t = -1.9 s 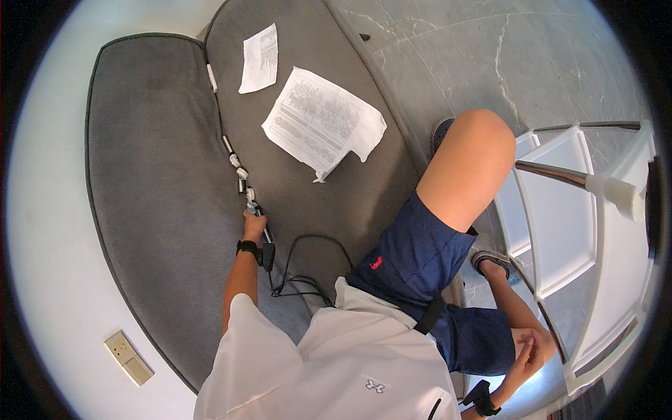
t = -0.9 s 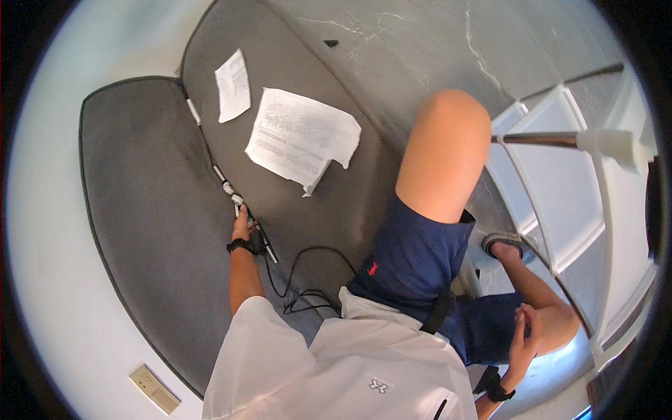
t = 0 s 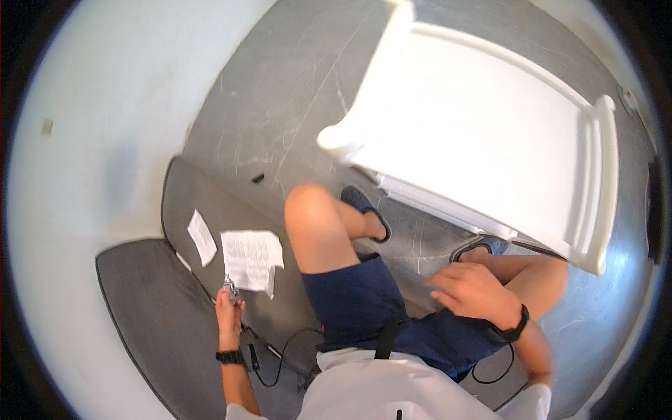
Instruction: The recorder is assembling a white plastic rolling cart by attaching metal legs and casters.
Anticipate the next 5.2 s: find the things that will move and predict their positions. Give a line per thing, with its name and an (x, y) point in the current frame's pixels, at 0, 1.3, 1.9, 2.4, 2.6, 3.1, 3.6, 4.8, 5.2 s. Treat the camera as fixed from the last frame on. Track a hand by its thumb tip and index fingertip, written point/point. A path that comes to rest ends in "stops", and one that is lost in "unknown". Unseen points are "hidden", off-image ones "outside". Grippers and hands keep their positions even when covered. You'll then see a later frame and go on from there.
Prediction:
white swivel caster wheel: (233, 295) (449, 122) (455, 130) stops
white swivel caster wheel: (230, 286) (474, 147) (474, 155) stops
white swivel caster wheel: (235, 315) (235, 315) (235, 315) (235, 315) (235, 315) (235, 315) (229, 314) (214, 290) (394, 208)
short steel tube leg: (274, 351) (274, 351) (274, 351) (272, 344) (255, 338) hidden hidden hidden (372, 199)
short steel tube leg: hidden hidden (252, 330) (252, 330) (252, 330) hidden hidden (225, 305) (442, 180)
left hand: (227, 288)/(232, 287) (435, 157)/(440, 125) (227, 316)/(223, 312) (282, 350)/(280, 352) (262, 340)/(258, 343) (253, 328)/(253, 330) (235, 312)/(236, 316) (217, 293)/(216, 283) (426, 226)/(432, 190)
right hand: (439, 291)/(437, 281) (416, 248)/(410, 243) (442, 253)/(438, 244) (458, 244)/(454, 237) (457, 243)/(453, 237) (461, 246)/(460, 241) (437, 250)/(444, 249) (426, 259)/(421, 254) (413, 252)/(413, 250)

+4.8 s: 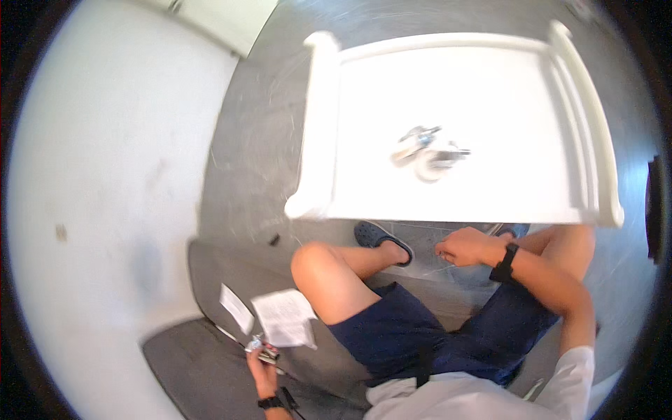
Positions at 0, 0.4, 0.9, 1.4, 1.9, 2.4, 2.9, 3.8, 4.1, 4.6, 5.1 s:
white swivel caster wheel: (255, 344) (372, 227) (423, 165) (503, 158) hidden hidden hidden (501, 172) (498, 156) (493, 134) (489, 145)
white swivel caster wheel: (275, 359) (275, 359) (275, 359) (275, 359) (275, 359) hidden hidden hidden hidden (432, 136) (451, 158)
short steel tube leg: hidden (313, 232) (418, 102) (361, 53) stops
short steel tube leg: (269, 356) (334, 195) (428, 118) (380, 52) stops
short steel tube leg: hidden hidden (481, 125) (484, 110) stops
short steel tube leg: (264, 354) (264, 354) (264, 354) (264, 354) (264, 354) (265, 355) (283, 342) (473, 170) (458, 110) (450, 34) (450, 34)
left hand: (258, 347)/(255, 338) (398, 238)/(392, 200) (469, 152)/(472, 84) (266, 301)/(262, 295) (290, 364)/(282, 369) (272, 353)/(277, 356) (269, 356)/(270, 354) (475, 212)/(457, 216) (479, 138)/(460, 143) (458, 141)/(465, 100) (454, 154)/(472, 110)
right hand: (447, 256)/(442, 253) (431, 255)/(431, 253) (430, 244)/(430, 240) (444, 241)/(440, 235) (449, 248)/(449, 239) (477, 251)/(474, 246) (443, 268)/(436, 262) (515, 185)/(512, 160) (486, 169)/(491, 136) (504, 142)/(501, 114) (505, 154)/(494, 119)

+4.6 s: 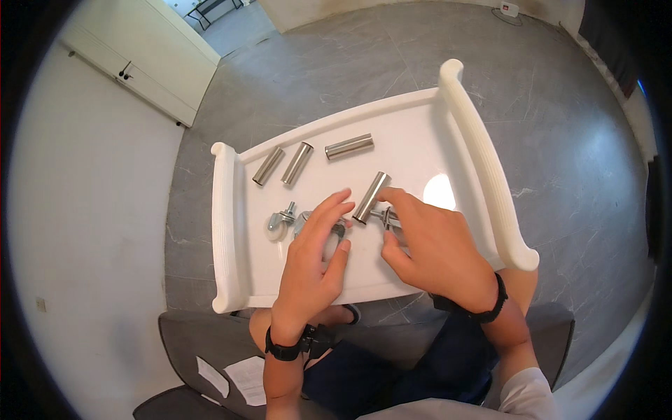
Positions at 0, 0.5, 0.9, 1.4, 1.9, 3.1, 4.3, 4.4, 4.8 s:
white swivel caster wheel: (392, 219) (390, 228) (393, 236) (392, 232) (387, 210) (389, 227) (399, 241) (400, 241) (397, 234)
white swivel caster wheel: (337, 231) (351, 240) (349, 253) (337, 242) hidden (296, 237) stops
short steel tube leg: (371, 197) (371, 197) (371, 197) (371, 197) (373, 201) (330, 284) (341, 257) (342, 256) (345, 247)
left hand: (349, 242)/(352, 205) (350, 251)/(359, 212) (364, 258)/(361, 226) (352, 259)/(355, 235) (366, 219)/(365, 191) (341, 283)/(337, 264) (354, 256)/(351, 237) (353, 257)/(349, 237) (356, 251)/(353, 231)
right hand: (393, 234)/(389, 207) (396, 244)/(383, 213) (397, 247)/(383, 216) (395, 237)/(385, 215) (396, 220)/(397, 189) (392, 238)/(391, 201) (386, 256)/(375, 222) (386, 258)/(376, 224) (400, 245)/(374, 221)

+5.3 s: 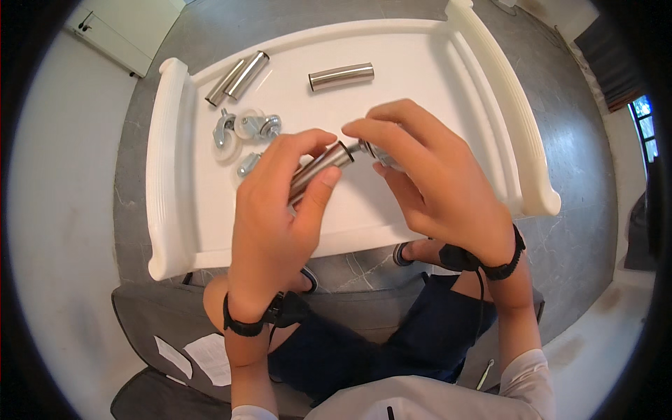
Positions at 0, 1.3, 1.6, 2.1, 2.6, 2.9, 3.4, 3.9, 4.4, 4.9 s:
white swivel caster wheel: (378, 151) (422, 142) (416, 145) (408, 170) (398, 167) (402, 170) (402, 177) (406, 173) (405, 171) (411, 162)
short steel tube leg: (319, 170) (322, 176) (327, 181) (316, 187) (302, 179) (306, 185) (303, 187) (308, 177) (310, 171) (318, 172)
left hand: (328, 171)/(322, 145) (337, 178)/(323, 145) (336, 183)/(326, 153) (332, 195)/(322, 168) (327, 194)/(300, 154) (330, 194)/(303, 155) (331, 206)/(308, 162) (311, 193)/(283, 148) (308, 188)/(283, 144) (314, 180)/(302, 154)
right hand: (394, 166)/(358, 133) (403, 156)/(403, 114) (408, 171)/(396, 136) (393, 197)/(381, 145) (389, 195)/(374, 152) (392, 196)/(375, 154) (389, 205)/(374, 158) (391, 201)/(378, 151) (393, 198)/(380, 149) (399, 186)/(386, 140)

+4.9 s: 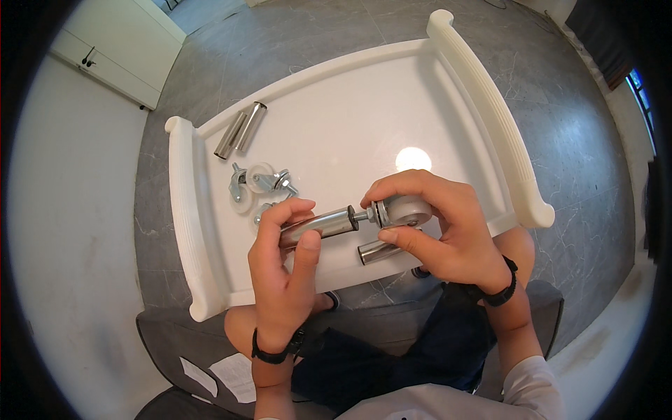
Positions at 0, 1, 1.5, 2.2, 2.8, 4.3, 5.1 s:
left hand: (316, 234)/(305, 207) (317, 234)/(290, 201) (300, 241)/(288, 213) (280, 238)/(284, 215) (294, 240)/(289, 217) (307, 248)/(304, 227) (309, 244)/(302, 220)

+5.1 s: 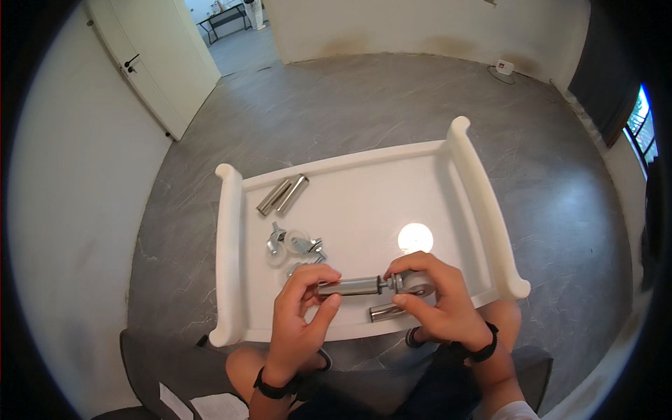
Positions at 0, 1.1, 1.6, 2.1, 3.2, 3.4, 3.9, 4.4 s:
white swivel caster wheel: (412, 282) (407, 280) (398, 283) (404, 283) (412, 290) (415, 289) stops

